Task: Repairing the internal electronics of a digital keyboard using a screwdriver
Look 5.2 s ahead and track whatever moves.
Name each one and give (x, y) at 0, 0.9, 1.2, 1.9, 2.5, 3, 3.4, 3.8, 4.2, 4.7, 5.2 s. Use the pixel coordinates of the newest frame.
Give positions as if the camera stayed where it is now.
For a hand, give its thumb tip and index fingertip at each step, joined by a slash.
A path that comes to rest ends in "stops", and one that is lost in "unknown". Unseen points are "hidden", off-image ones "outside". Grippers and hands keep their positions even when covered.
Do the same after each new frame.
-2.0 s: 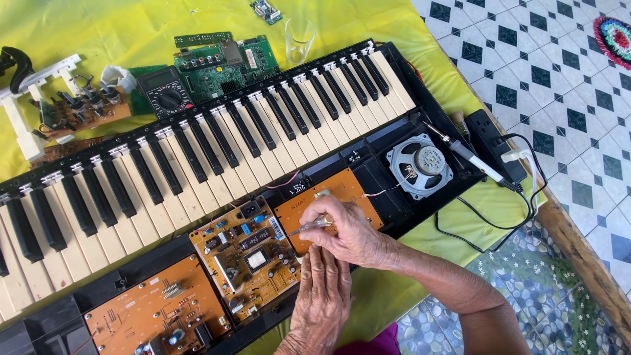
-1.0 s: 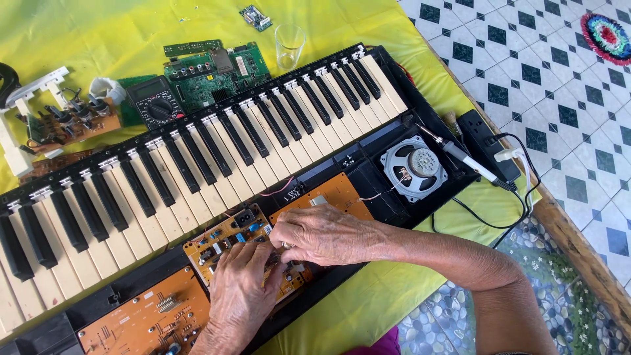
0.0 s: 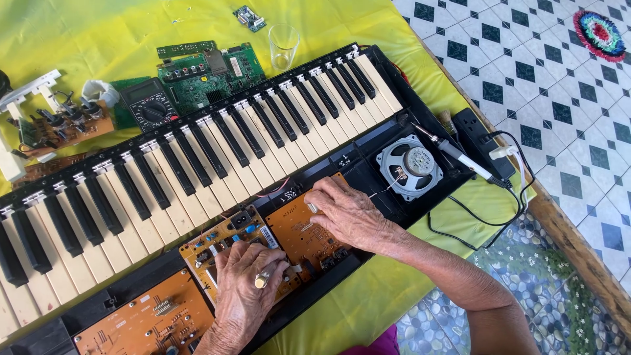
small clear-handled screwdriver: (262, 280) (310, 221) (315, 234) (281, 266) (283, 249) (285, 247) (333, 256) (327, 276) (334, 268) (369, 242) (390, 225)
left hand: (286, 269)/(283, 257) (295, 245)/(291, 250) (299, 251)/(296, 249) (279, 272)/(273, 263) (307, 310)/(299, 276) (296, 291)/(294, 272) (294, 274)/(294, 264) (298, 272)/(295, 266) (298, 271)/(294, 268) (304, 275)/(302, 263) (307, 273)/(309, 261)
right hand: (316, 219)/(310, 202) (319, 213)/(313, 203) (309, 260)/(305, 231) (280, 276)/(281, 257) (285, 263)/(281, 250) (283, 253)/(285, 239) (322, 277)/(321, 259) (320, 296)/(317, 279) (325, 283)/(326, 269) (352, 257)/(357, 240) (368, 234)/(374, 218)

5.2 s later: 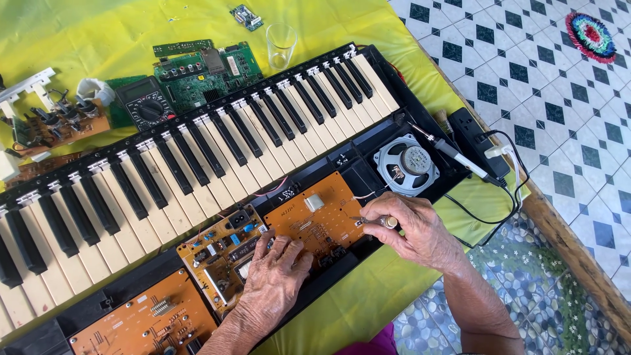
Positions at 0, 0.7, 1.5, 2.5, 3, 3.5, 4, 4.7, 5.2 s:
small clear-handled screwdriver: (386, 222) (394, 216) (360, 231) (364, 218) (308, 205) (309, 210) (308, 207) (305, 206) (316, 196)
left hand: (304, 270)/(306, 258) (305, 273)/(303, 258) (324, 295)/(319, 269) (316, 292)/(304, 255) (320, 294)/(305, 254) (317, 291)/(306, 255) (319, 294)/(307, 256) (318, 294)/(306, 255) (284, 269)/(272, 241)
right hand: (365, 231)/(371, 215) (374, 227)/(383, 210) (340, 242)/(348, 228) (345, 217)/(343, 216) (304, 220)/(305, 200) (307, 218)/(309, 204) (306, 211)/(310, 197) (300, 216)/(308, 200) (313, 203)/(315, 190)

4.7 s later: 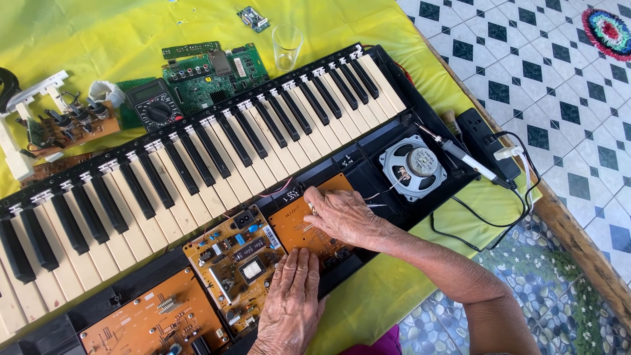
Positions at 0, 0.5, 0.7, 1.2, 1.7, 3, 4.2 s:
small clear-handled screwdriver: (313, 208) (324, 198) (332, 181) (337, 164) (309, 190) (323, 177) (318, 190)
orange circuit board with white connector: (321, 220) (318, 213) (321, 202) (331, 185) (313, 209) (323, 206) (320, 210)
left hand: (325, 296)/(313, 257) (292, 270)/(279, 242) (275, 262)/(268, 234) (270, 256)/(273, 242) (269, 251)/(272, 241) (289, 256)/(287, 247) (295, 265)/(294, 256)
right hand: (308, 218)/(316, 202) (321, 205)/(323, 192) (326, 188)/(330, 176) (335, 167)/(338, 154) (312, 193)/(311, 181) (319, 185)/(322, 174) (317, 194)/(317, 184)

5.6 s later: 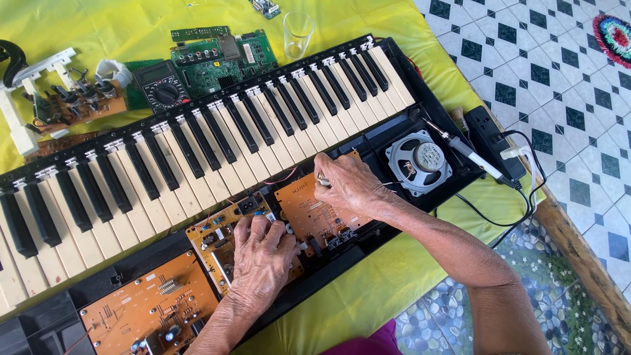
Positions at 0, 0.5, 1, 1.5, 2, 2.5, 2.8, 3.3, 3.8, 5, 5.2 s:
small clear-handled screwdriver: (323, 180) (330, 174) (337, 171) (325, 182) (319, 177) (317, 186) (319, 189) (321, 192) (322, 195) (319, 203) (317, 206)
orange circuit board with white connector: (326, 200) (331, 195) (333, 197) (323, 204) (321, 200) (320, 209) (321, 211) (324, 215) stops
left hand: (294, 251)/(286, 243) (299, 259)/(292, 234) (298, 245)/(293, 236) (284, 259)/(294, 245) (284, 247)/(300, 233) (294, 258)/(294, 254) (297, 263)/(299, 255) (299, 265)/(303, 256) (300, 264)/(305, 255) (299, 263)/(300, 260) (300, 274)/(304, 256)
right hand: (323, 186)/(323, 176) (329, 179)/(331, 171) (332, 178)/(334, 169) (325, 188)/(325, 179) (320, 183)/(319, 175) (318, 192)/(316, 185) (320, 196)/(319, 189) (321, 198)/(320, 192) (321, 201)/(321, 194) (323, 208)/(324, 197) (322, 210)/(324, 200)

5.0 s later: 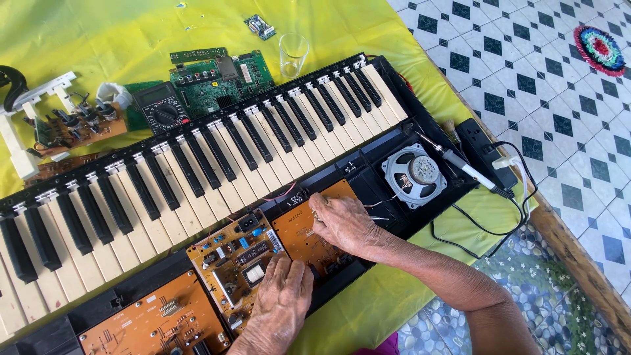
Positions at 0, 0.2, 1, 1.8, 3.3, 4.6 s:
small clear-handled screwdriver: (317, 215) (315, 218) (318, 211) (316, 215) (324, 215) (336, 207)
left hand: (299, 276)/(299, 272) (299, 286)/(303, 268) (301, 287)/(299, 265) (295, 289)/(297, 260) (298, 282)/(300, 254) (300, 282)/(304, 256)
right hand: (321, 220)/(322, 208) (320, 221)/(322, 212) (318, 216)/(318, 204) (319, 219)/(320, 208) (317, 228)/(319, 206) (325, 215)/(324, 187)

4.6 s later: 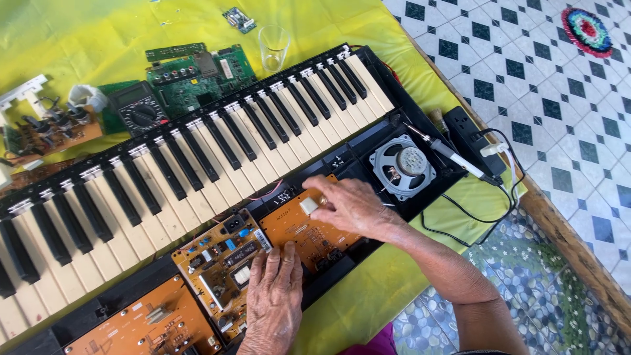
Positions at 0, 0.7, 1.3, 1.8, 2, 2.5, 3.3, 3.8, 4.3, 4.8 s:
small clear-handled screwdriver: (324, 202) (359, 199) (348, 199) (343, 199) (342, 198) (341, 196) (319, 182) (319, 184) (327, 195) (322, 211)
left hand: (290, 280)/(293, 254) (294, 279)/(296, 251) (302, 275)/(305, 248) (335, 267)/(312, 243) (352, 272)/(333, 231) (349, 276)/(330, 232) (341, 273)/(331, 231) stops
right hand: (313, 211)/(310, 183) (355, 206)/(361, 196) (341, 209)/(353, 195) (349, 206)/(351, 194) (344, 207)/(349, 194) (339, 207)/(348, 194) (330, 187)/(329, 181) (331, 187)/(328, 183) (330, 198)/(330, 189) (337, 238)/(329, 212)

